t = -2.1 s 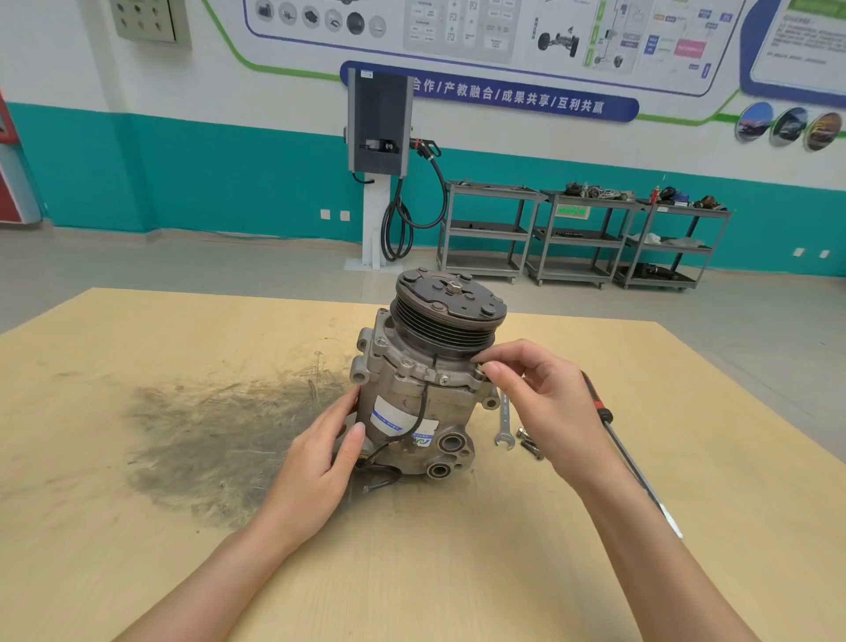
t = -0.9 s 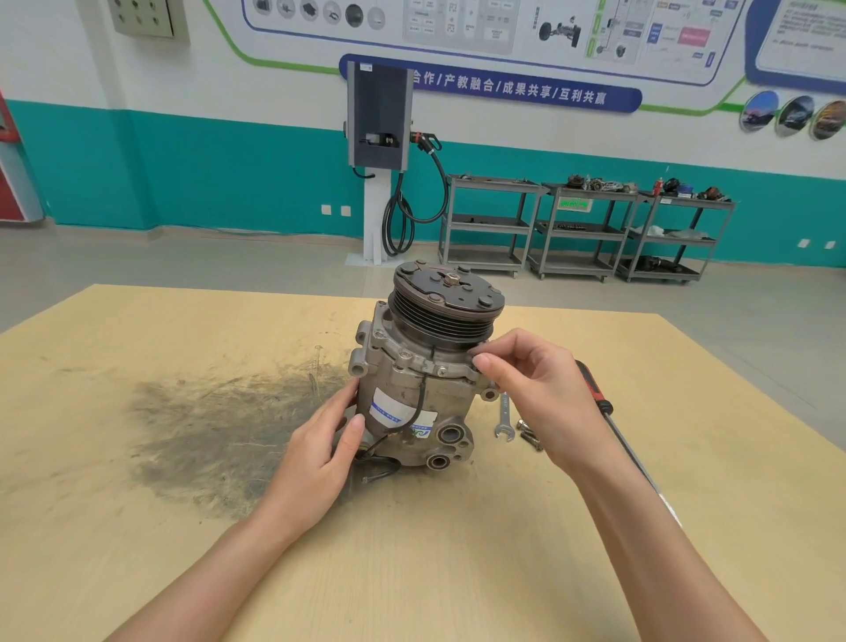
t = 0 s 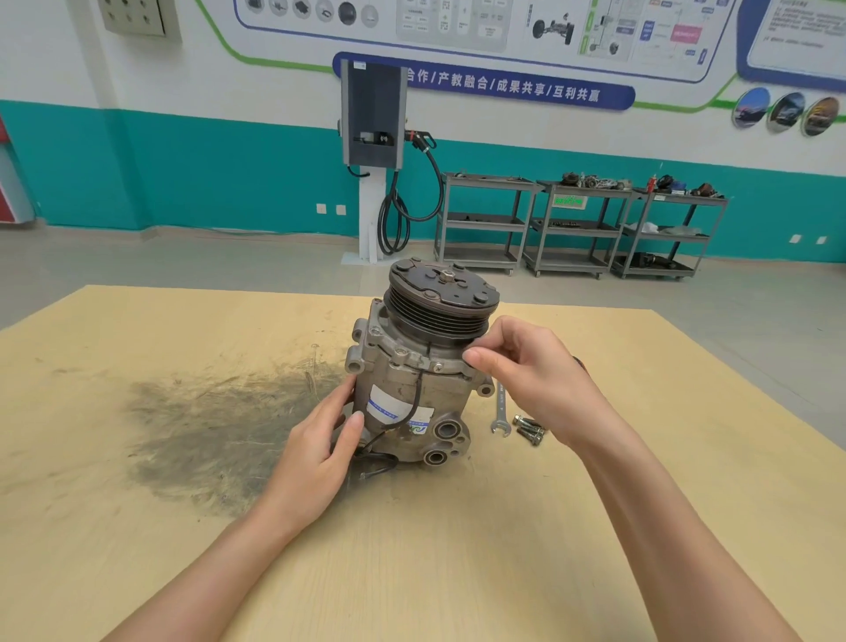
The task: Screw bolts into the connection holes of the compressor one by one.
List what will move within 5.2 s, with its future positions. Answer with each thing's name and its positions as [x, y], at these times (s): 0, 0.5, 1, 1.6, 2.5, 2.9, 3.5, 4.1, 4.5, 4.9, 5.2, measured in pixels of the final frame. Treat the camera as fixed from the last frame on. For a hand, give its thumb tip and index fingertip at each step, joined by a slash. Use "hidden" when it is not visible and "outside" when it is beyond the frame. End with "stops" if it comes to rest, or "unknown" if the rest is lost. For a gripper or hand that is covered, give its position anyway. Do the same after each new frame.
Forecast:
gray metal compressor with pulley: [420, 368] [421, 369] [421, 370] [420, 367] [423, 367] [403, 366] [400, 370] [409, 370] [410, 369] [419, 367] [422, 366]
short hex-head bolt: [475, 356] [476, 356] [476, 356] [476, 356] [474, 356] [447, 348] [458, 341] [464, 333] hidden hidden hidden
left hand: [360, 414]/[359, 370] [360, 417]/[357, 370] [361, 417]/[358, 370] [375, 409]/[334, 335] [433, 346]/[381, 276] [402, 344]/[353, 285] [426, 351]/[332, 286] [430, 358]/[340, 284] [433, 357]/[345, 282] [443, 354]/[354, 279] [446, 353]/[359, 277]
right hand: [463, 350]/[471, 358] [460, 361]/[497, 313] [422, 388]/[493, 307] [446, 379]/[469, 356] [449, 375]/[468, 365] [424, 370]/[443, 356] [460, 343]/[448, 330] [463, 334]/[453, 333] [456, 337]/[456, 340] [465, 337]/[470, 343] [464, 337]/[479, 346]

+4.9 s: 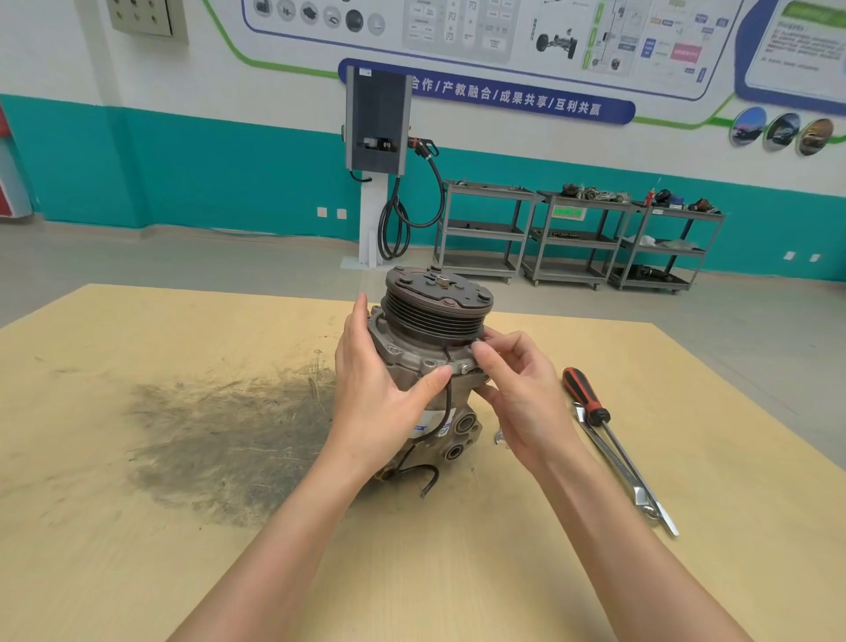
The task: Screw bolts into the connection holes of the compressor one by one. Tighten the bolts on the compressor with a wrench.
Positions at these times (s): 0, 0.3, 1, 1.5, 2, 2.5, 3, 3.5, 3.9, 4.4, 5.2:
small silver open-end wrench: hidden hidden hidden hidden hidden hidden hidden hidden [505, 409] [503, 409] [537, 357]
right hand: [474, 348]/[479, 354] [472, 348]/[488, 357] [485, 348]/[480, 351] [485, 349]/[476, 347] [485, 351]/[479, 349] [478, 350]/[481, 354] [478, 350]/[485, 356] [474, 348]/[484, 357] [581, 373]/[573, 369] [500, 390]/[519, 392] [527, 340]/[523, 324]

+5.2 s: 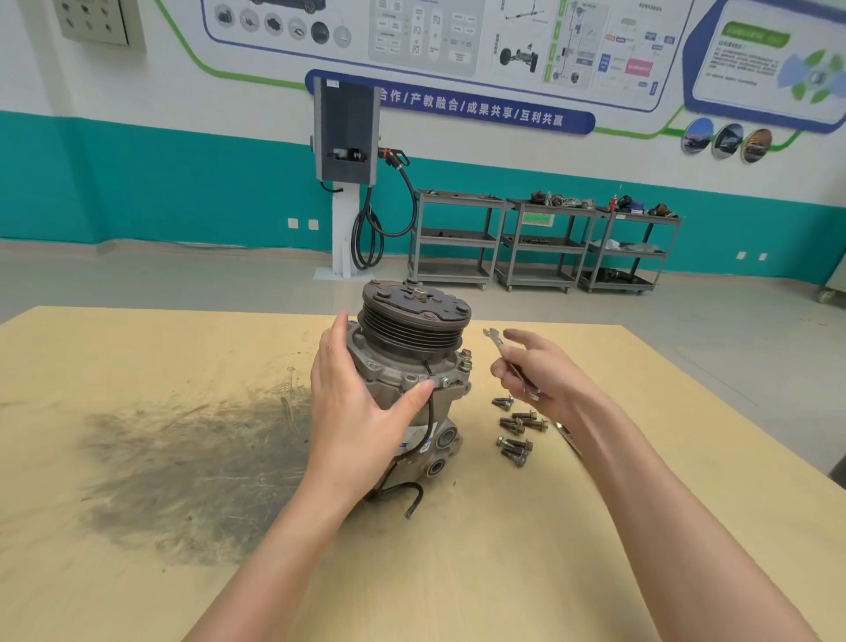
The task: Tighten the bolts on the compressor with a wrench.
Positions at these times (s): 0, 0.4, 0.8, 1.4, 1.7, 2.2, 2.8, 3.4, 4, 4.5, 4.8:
small silver open-end wrench: [514, 367] [554, 344] [559, 348] [547, 344] [534, 349] [526, 349] [519, 391] [557, 344] [517, 347] [538, 372] [542, 340]
right hand: [504, 349]/[499, 333] [536, 335]/[517, 308] [526, 341]/[522, 327] [538, 331]/[532, 333] [528, 343]/[526, 350] [515, 349]/[520, 352] [506, 369]/[486, 383] [543, 328]/[530, 344] [505, 343]/[514, 350] [526, 358]/[506, 369] [529, 337]/[532, 341]

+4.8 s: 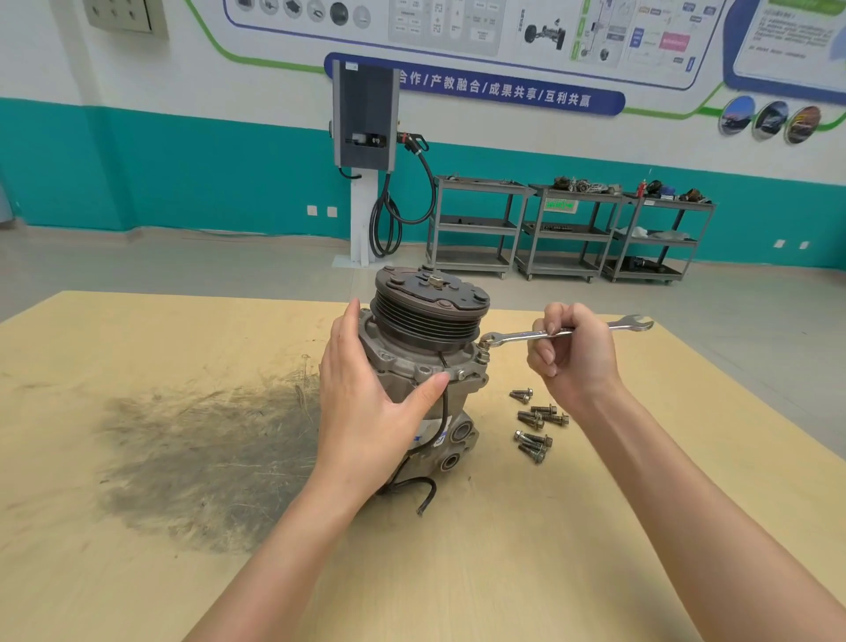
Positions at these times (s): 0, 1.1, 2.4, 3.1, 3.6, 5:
small silver open-end wrench: [564, 331] [573, 347] [533, 339] [507, 341] [549, 353] [570, 348]
right hand: [551, 328]/[554, 332] [561, 331]/[542, 347] [520, 335]/[530, 338] [503, 335]/[516, 340] [535, 354]/[544, 350] [554, 348]/[560, 347]

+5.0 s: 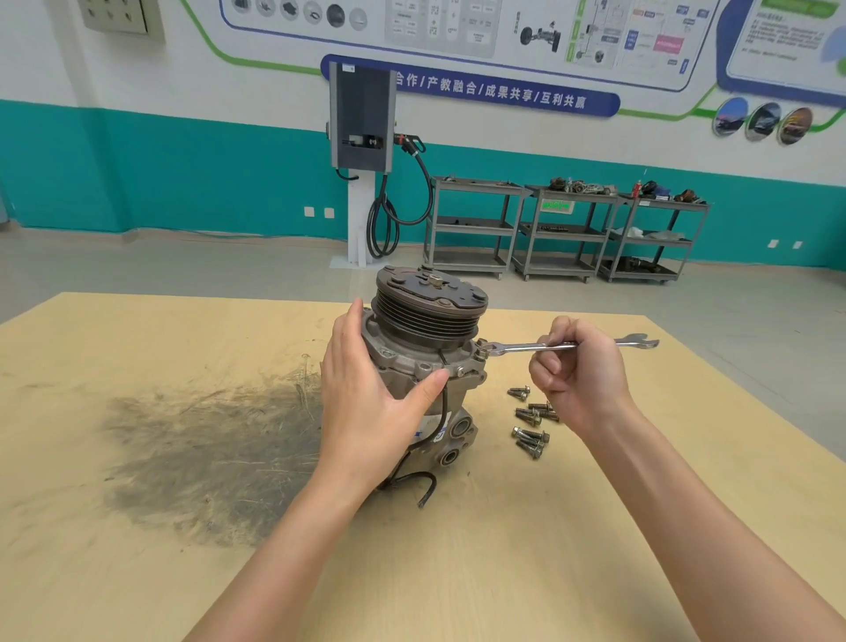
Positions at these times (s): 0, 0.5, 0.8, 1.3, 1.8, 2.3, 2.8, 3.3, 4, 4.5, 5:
small silver open-end wrench: [566, 345] [559, 383] [548, 367] [558, 343] [502, 388] [569, 334] [547, 342] [541, 340] [597, 346] [549, 333] [544, 331]
right hand: [550, 346]/[556, 344] [546, 363]/[521, 378] [540, 344]/[518, 365] [540, 344]/[546, 343] [496, 353]/[494, 371] [551, 323]/[536, 321] [528, 340]/[528, 331] [515, 332]/[517, 331] [611, 294]/[564, 337] [548, 288]/[532, 333] [547, 282]/[527, 333]

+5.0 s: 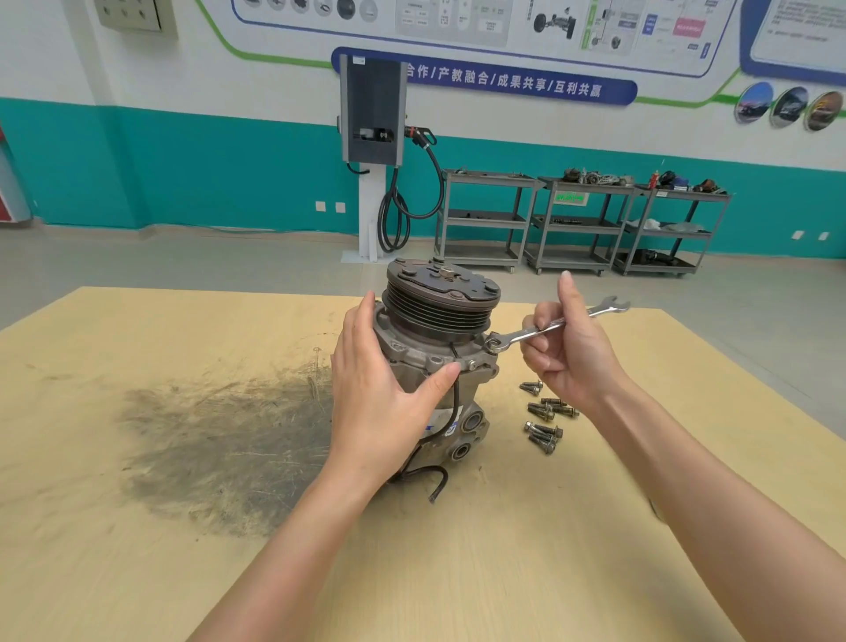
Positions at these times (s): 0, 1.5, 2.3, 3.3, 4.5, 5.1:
small silver open-end wrench: [558, 324] [571, 287] [558, 286] [543, 268] [509, 276] [533, 314]
right hand: [561, 274]/[541, 326] [568, 234]/[541, 304] [546, 231]/[531, 303] [518, 232]/[511, 312] [493, 266]/[501, 308] [533, 291]/[520, 311]

